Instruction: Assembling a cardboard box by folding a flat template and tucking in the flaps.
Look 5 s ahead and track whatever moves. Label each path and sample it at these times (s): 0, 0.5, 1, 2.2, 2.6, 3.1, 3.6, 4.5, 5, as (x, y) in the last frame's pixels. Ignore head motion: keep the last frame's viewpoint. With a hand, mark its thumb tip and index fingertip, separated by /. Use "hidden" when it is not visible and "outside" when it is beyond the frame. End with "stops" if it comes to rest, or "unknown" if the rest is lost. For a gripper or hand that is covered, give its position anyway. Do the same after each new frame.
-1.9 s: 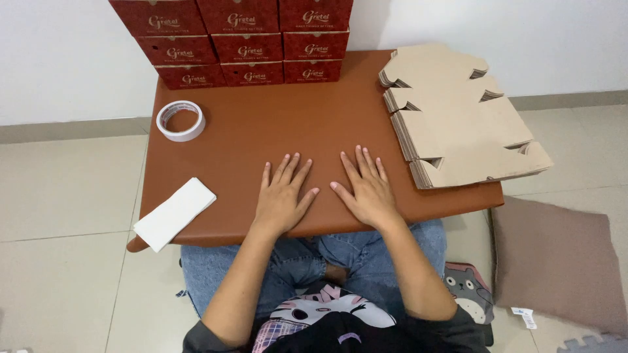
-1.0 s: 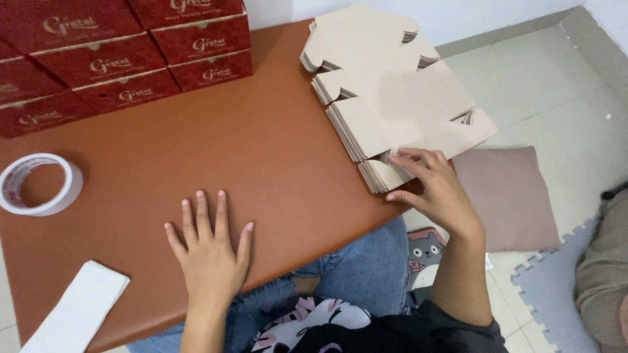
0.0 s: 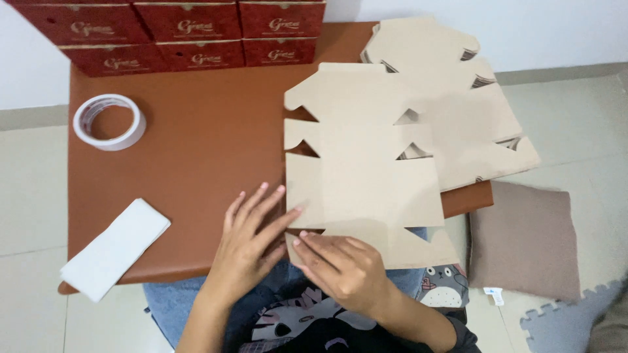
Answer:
cardboard box template with red print: (358, 165) (272, 171) (275, 155) (270, 155) (271, 152) (275, 167) (280, 186) (279, 176) (279, 176)
left hand: (286, 241)/(299, 209) (204, 239)/(235, 221) (229, 237)/(220, 239) (222, 218)/(234, 198) (225, 220)/(237, 197) (247, 274)/(245, 221) (220, 234)/(219, 226) (220, 209)/(231, 188) (226, 208)/(227, 184)
right hand: (299, 260)/(296, 242) (301, 272)/(287, 227) (314, 217)/(312, 205) (311, 232)/(321, 189) (238, 261)/(246, 212) (303, 263)/(302, 199) (358, 201)/(365, 186) (246, 255)/(255, 203) (265, 198)/(274, 162)

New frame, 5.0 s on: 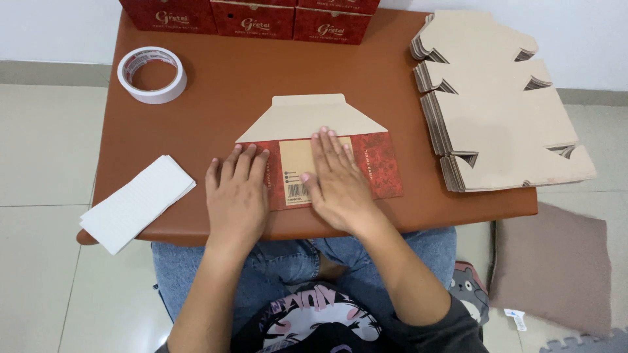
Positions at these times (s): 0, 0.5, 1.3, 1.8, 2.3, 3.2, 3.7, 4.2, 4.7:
cardboard box template with red print: (314, 157) (319, 158) (334, 180) (328, 160) (316, 165) (321, 166) (321, 170) (328, 168) (323, 165)
left hand: (261, 179)/(265, 154) (299, 176)/(249, 119) (246, 197)/(279, 183) (283, 162)/(262, 136) (280, 171)/(272, 140) (293, 147)/(298, 101) (294, 153)/(293, 127) (293, 150)/(292, 129) (326, 173)/(330, 146)
right hand: (303, 172)/(315, 139) (354, 175)/(380, 130) (385, 174)/(382, 164) (378, 152)/(384, 164) (315, 185)/(330, 146) (328, 147)/(335, 105) (302, 157)/(296, 126) (364, 155)/(372, 126) (372, 159)/(388, 130)

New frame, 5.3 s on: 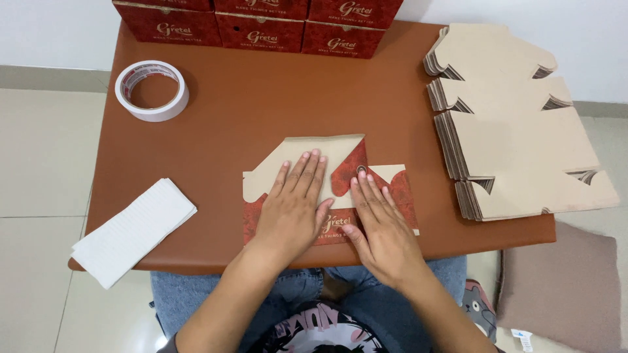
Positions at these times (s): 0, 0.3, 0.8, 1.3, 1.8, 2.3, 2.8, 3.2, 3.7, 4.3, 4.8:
cardboard box template with red print: (330, 191) (326, 190) (328, 191) (328, 190) (335, 189) (334, 191) (345, 191) (343, 177) (341, 189) (335, 182) (335, 188)
left hand: (333, 201)/(324, 162) (334, 201)/(324, 161) (333, 202)/(323, 162) (302, 204)/(242, 160) (314, 215)/(308, 183) (324, 196)/(291, 144) (310, 204)/(298, 137) (309, 153)/(292, 79) (295, 169)/(297, 121) (284, 165)/(270, 122) (306, 190)/(291, 138)
right hand: (344, 225)/(350, 183) (345, 198)/(348, 164) (343, 239)/(353, 194) (351, 214)/(356, 171) (352, 214)/(355, 181) (362, 206)/(358, 179) (379, 191)/(385, 161) (382, 137)/(385, 110) (373, 136)/(375, 125) (396, 146)/(402, 114) (366, 200)/(354, 180)

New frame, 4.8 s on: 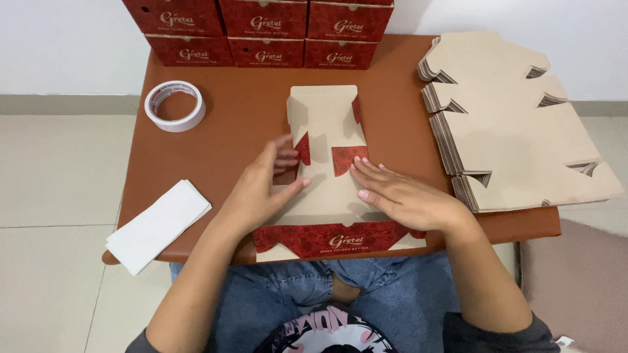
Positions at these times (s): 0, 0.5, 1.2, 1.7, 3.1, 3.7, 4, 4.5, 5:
cardboard box template with red print: (332, 181) (331, 179) (330, 177) (333, 168) (327, 172) (323, 164) (323, 165) (321, 167) (328, 164)
left hand: (305, 184)/(291, 138) (298, 203)/(306, 175) (308, 196)/(310, 162) (297, 161)/(299, 118) (356, 242)/(353, 203) (351, 239)/(353, 198) (351, 239)/(353, 200) (355, 244)/(317, 189) (308, 227)/(303, 199)
right hand: (359, 190)/(351, 176) (370, 170)/(355, 162) (373, 186)/(359, 183) (374, 185)/(363, 162) (404, 231)/(411, 194) (359, 253)/(357, 210) (355, 198)/(353, 167) (345, 250)/(346, 206) (352, 235)/(364, 195)

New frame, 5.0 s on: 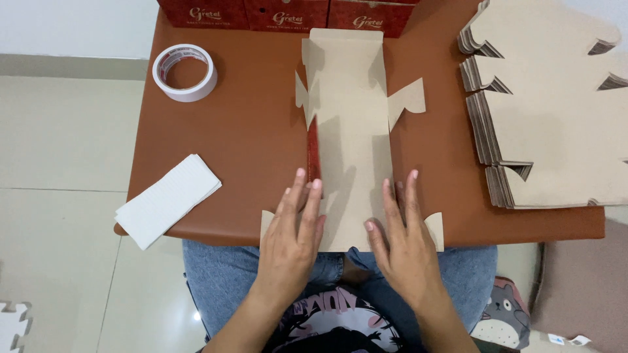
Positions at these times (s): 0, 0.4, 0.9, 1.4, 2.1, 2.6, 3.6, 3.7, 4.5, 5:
left hand: (322, 213)/(318, 183) (337, 215)/(330, 173) (334, 198)/(324, 132) (287, 210)/(309, 195) (355, 248)/(361, 212) (357, 247)/(355, 198) (347, 277)/(336, 233) (356, 278)/(338, 227) (311, 235)/(297, 219) (301, 239)/(292, 223)
right hand: (368, 224)/(386, 182) (368, 226)/(394, 181) (374, 224)/(416, 173) (417, 243)/(458, 211) (380, 265)/(391, 235) (372, 262)/(378, 229) (385, 246)/(382, 231) (385, 246)/(382, 230) (392, 252)/(422, 209) (414, 243)/(449, 214)

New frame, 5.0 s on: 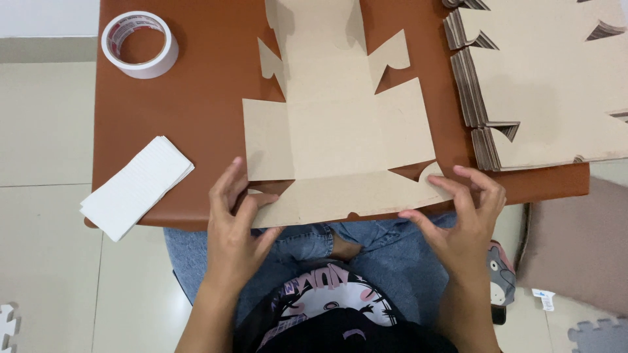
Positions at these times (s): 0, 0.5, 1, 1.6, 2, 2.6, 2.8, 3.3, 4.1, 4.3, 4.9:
cardboard box template with red print: (334, 110) (325, 143) (333, 118) (319, 108) (315, 107) (308, 109) (318, 121) (335, 112) (324, 117) (322, 111) (329, 107)
left hand: (282, 216)/(271, 199) (345, 231)/(347, 241) (322, 195)/(332, 192) (338, 165)/(338, 161) (333, 158)/(341, 165) (346, 178)/(343, 183) (334, 193)/(332, 197) (256, 161)/(274, 143) (314, 220)/(311, 221) (307, 203)/(297, 210) (300, 190)/(307, 182)
right hand: (398, 211)/(433, 179) (435, 190)/(449, 170) (431, 195)/(411, 191) (404, 173)/(400, 170) (392, 167)/(384, 163) (423, 141)/(403, 129) (440, 126)/(433, 122) (339, 218)/(329, 208) (363, 164)/(366, 163) (355, 167)/(356, 165) (347, 173)/(350, 172)

